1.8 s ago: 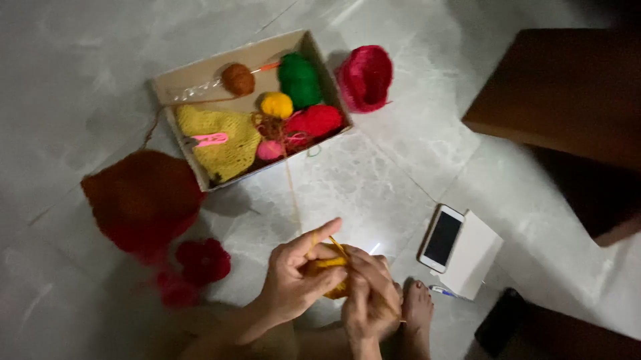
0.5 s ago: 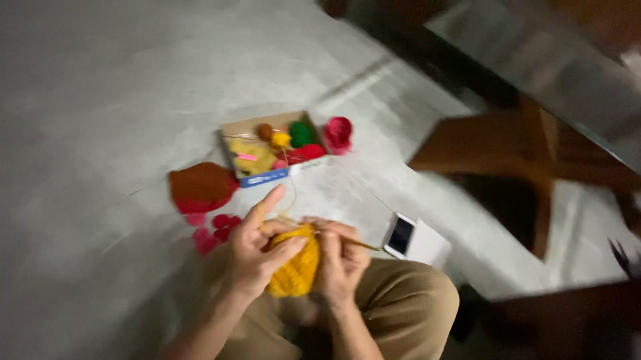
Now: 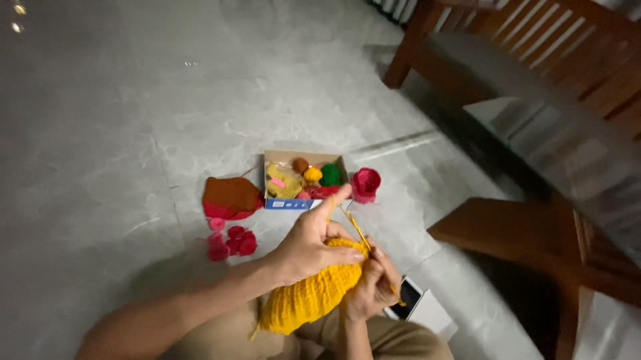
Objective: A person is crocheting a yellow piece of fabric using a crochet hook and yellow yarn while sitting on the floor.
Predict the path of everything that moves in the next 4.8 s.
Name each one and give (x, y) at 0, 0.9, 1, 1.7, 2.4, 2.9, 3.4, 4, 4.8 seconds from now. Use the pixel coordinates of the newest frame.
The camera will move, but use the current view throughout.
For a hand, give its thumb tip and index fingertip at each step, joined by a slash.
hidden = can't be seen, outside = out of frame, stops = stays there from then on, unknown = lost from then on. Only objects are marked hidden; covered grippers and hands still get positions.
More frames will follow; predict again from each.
yellow crocheted piece: (312, 290) (328, 293) (330, 294) (327, 286) (329, 285) (326, 306) (328, 303) (332, 314) (337, 307)
gold crochet hook: (374, 254) (408, 282) (406, 273) (401, 274) (408, 264) (408, 258) (422, 270) (414, 270) (437, 278)
left hand: (353, 258)/(348, 189) (349, 282)/(379, 220) (349, 284)/(381, 221) (370, 272)/(380, 201) (366, 275)/(385, 204) (362, 289)/(395, 231) (361, 286)/(388, 214) (377, 284)/(390, 200) (365, 288)/(400, 227)
right hand: (375, 264)/(376, 255) (418, 282)/(409, 276) (419, 272)/(409, 267) (395, 266)/(389, 257) (414, 267)/(407, 256) (428, 257)/(416, 254) (433, 273)/(426, 264) (421, 278)/(412, 260) (452, 283)/(445, 273)

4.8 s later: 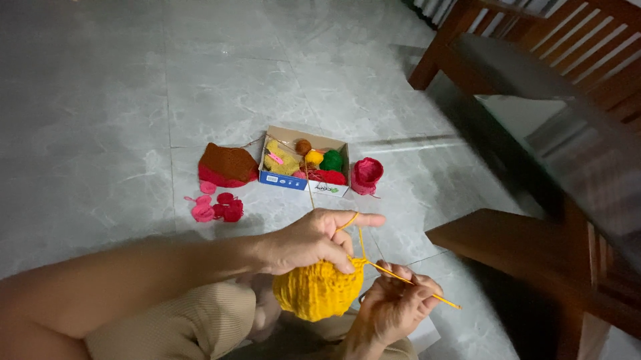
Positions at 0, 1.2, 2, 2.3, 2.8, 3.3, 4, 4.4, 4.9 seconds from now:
yellow crocheted piece: (319, 288) (339, 278) (315, 285) (317, 279) (322, 282) (329, 286) (321, 279) (337, 285) (312, 288)
gold crochet hook: (414, 285) (387, 288) (412, 283) (393, 295) (406, 303) (380, 279) (411, 287) (379, 277) (413, 288)
left hand: (346, 268)/(382, 225) (352, 265)/(360, 191) (345, 264)/(367, 224) (342, 255)/(360, 212) (352, 261)/(369, 217) (358, 272)/(373, 216) (351, 261)/(372, 218) (359, 272)/(373, 207) (345, 272)/(380, 237)
right hand: (427, 289)/(421, 282) (379, 272)/(381, 265) (423, 287)/(413, 275) (387, 281)/(386, 277) (414, 314)/(400, 290) (381, 277)/(380, 273) (424, 296)/(414, 285) (377, 280)/(382, 270) (433, 295)/(424, 284)

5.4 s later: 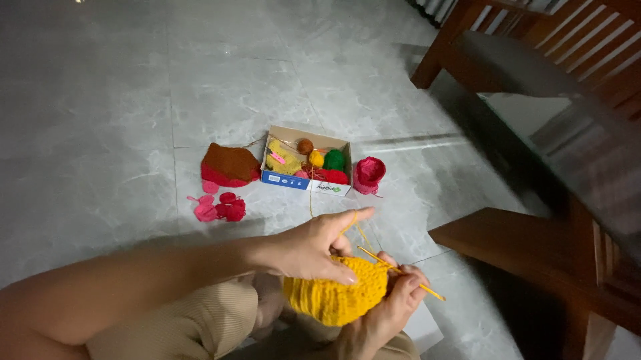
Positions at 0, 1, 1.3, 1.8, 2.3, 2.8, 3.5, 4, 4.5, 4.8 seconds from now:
yellow crocheted piece: (337, 293) (313, 290) (311, 294) (324, 291) (322, 292) (306, 296) (305, 291) (313, 288) (335, 288) (320, 289)
gold crochet hook: (401, 273) (401, 271) (405, 274) (387, 278) (388, 285) (399, 275) (364, 278) (412, 304) (398, 287) (391, 289)
left hand: (347, 280)/(373, 210) (350, 269)/(367, 191) (349, 272)/(372, 195) (358, 268)/(375, 194) (359, 281)/(374, 202) (348, 284)/(372, 212) (350, 269)/(366, 203) (349, 272)/(372, 219) (352, 276)/(369, 207) (353, 271)/(366, 202)
right hand: (414, 278)/(405, 270) (415, 275)/(407, 269) (422, 279)/(412, 271) (394, 279)/(386, 273) (386, 294)/(389, 283) (417, 276)/(405, 271) (359, 274)/(362, 272) (426, 309)/(417, 296) (409, 298)/(401, 288) (395, 286)/(388, 283)

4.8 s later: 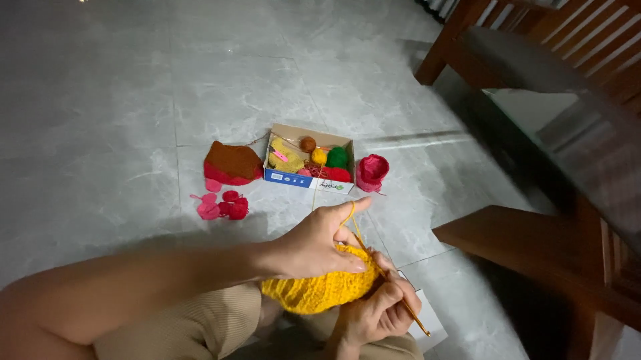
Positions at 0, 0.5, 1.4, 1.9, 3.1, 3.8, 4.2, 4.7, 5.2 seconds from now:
yellow crocheted piece: (322, 287) (322, 288) (318, 291) (312, 295) (330, 292) (335, 298) (336, 298) (329, 299) (333, 295)
gold crochet hook: (395, 287) (415, 296) (385, 273) (419, 294) (424, 301) (403, 284) (405, 287) (420, 286) (398, 276)
left hand: (357, 269)/(369, 199) (360, 265)/(380, 208) (361, 274)/(378, 206) (347, 276)/(393, 232) (365, 273)/(387, 200) (367, 281)/(391, 213) (370, 280)/(385, 205) (366, 278)/(384, 204) (364, 274)/(390, 211)
right hand: (399, 284)/(391, 281) (423, 307)/(420, 291) (389, 291)/(388, 275) (434, 301)/(428, 291) (439, 313)/(431, 306) (416, 292)/(409, 280) (415, 296)/(412, 286) (432, 293)/(430, 285) (416, 281)/(406, 274)

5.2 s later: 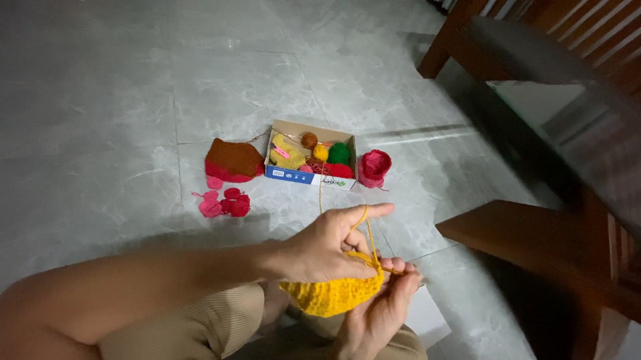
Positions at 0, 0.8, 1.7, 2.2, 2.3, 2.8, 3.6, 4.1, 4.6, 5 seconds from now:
yellow crocheted piece: (334, 292) (345, 285) (319, 280) (320, 284) (322, 284) (334, 292) (324, 283) (335, 292) (324, 286) (325, 291)
gold crochet hook: (399, 272) (411, 288) (417, 302) (403, 301) (413, 305) (399, 284) (420, 292) (395, 279) (420, 300) (425, 293)
left hand: (365, 271)/(390, 207) (366, 268)/(378, 191) (348, 255)/(377, 208) (361, 266)/(378, 200) (358, 260)/(380, 202) (364, 276)/(385, 213) (357, 260)/(382, 208) (369, 278)/(389, 204) (356, 265)/(388, 221) (356, 268)/(388, 239)
right hand: (417, 277)/(407, 270) (417, 301)/(417, 290) (411, 293)/(408, 286) (396, 299)/(397, 282) (414, 309)/(412, 295) (399, 287)/(399, 278) (434, 298)/(427, 288) (390, 274)/(393, 268) (427, 308)/(425, 294) (437, 300)/(434, 290)

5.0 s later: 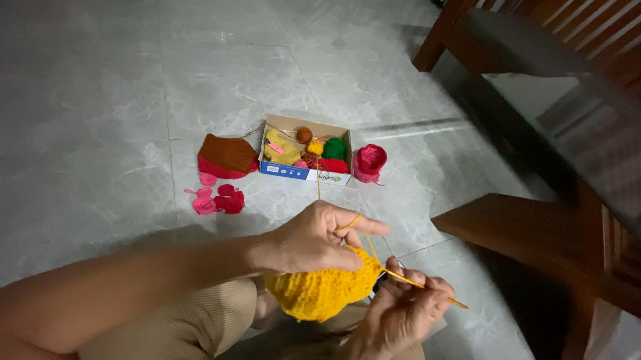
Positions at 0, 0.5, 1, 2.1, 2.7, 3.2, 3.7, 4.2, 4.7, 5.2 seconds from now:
yellow crocheted piece: (322, 288) (321, 303) (341, 289) (337, 282) (344, 279) (343, 277) (324, 272) (333, 273) (338, 287) (326, 280)
gold crochet hook: (424, 288) (421, 291) (394, 272) (411, 269) (419, 287) (416, 287) (366, 265) (414, 294) (400, 279) (373, 272)
left hand: (354, 265)/(385, 235) (356, 286)/(394, 232) (365, 275)/(390, 209) (361, 252)/(376, 206) (360, 250)/(376, 206) (355, 248)/(372, 211) (351, 250)/(365, 193) (347, 245)/(368, 232) (360, 273)/(385, 199) (356, 263)/(372, 190)
right hand: (435, 295)/(432, 286) (434, 301)/(431, 289) (406, 278)/(394, 264) (432, 275)/(414, 267) (427, 289)/(414, 278) (422, 288)/(410, 277) (363, 261)/(368, 254) (420, 296)/(412, 284) (409, 288)/(403, 271) (368, 274)/(374, 264)

